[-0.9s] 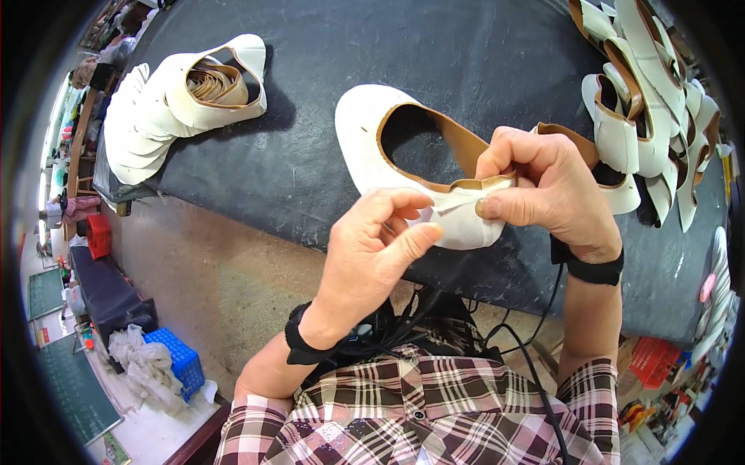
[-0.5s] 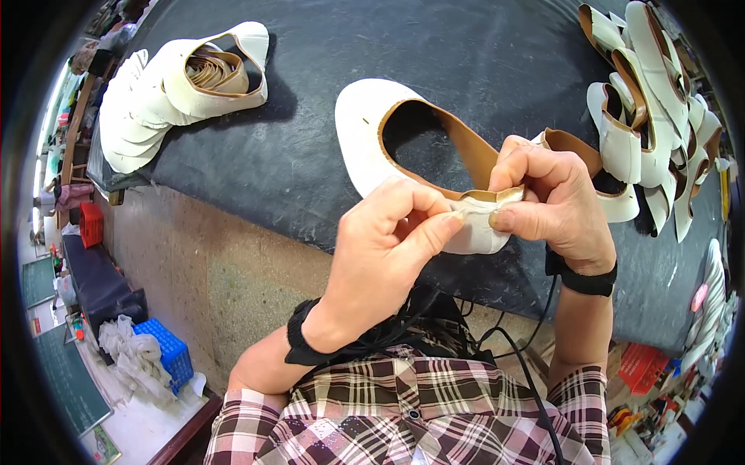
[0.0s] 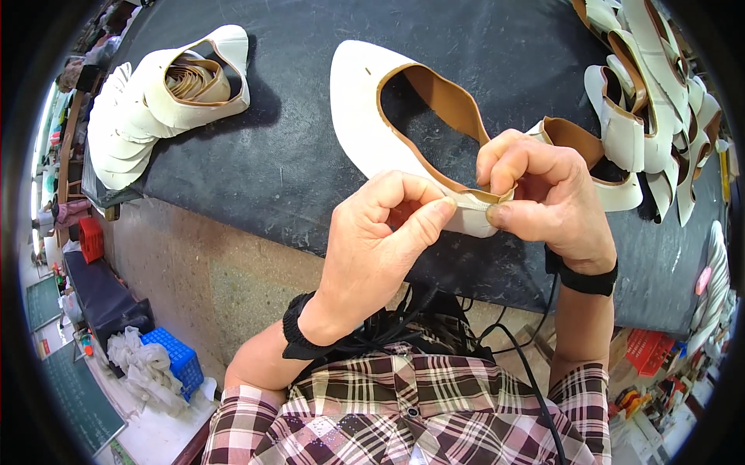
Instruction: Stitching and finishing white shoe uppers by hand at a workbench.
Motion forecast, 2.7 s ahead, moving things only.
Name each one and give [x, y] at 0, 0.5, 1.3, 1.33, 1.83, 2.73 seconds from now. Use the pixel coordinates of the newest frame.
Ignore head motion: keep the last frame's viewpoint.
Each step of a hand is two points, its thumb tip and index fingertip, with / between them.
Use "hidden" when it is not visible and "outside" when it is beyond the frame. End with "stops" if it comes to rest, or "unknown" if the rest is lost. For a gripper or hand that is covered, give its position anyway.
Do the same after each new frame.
white shoe upper with tan lining: [390, 151] [408, 167] [350, 174] [350, 175] [221, 143] [178, 103]
left hand: [446, 209]/[441, 206] [452, 203]/[450, 138] [405, 300]/[401, 258] [397, 304]/[395, 263] [265, 319]/[255, 267] [252, 121]/[238, 122]
right hand: [491, 214]/[501, 200] [487, 227]/[491, 213] [465, 266]/[434, 234] [468, 266]/[425, 230] [311, 290]/[320, 250] [270, 107]/[256, 104]

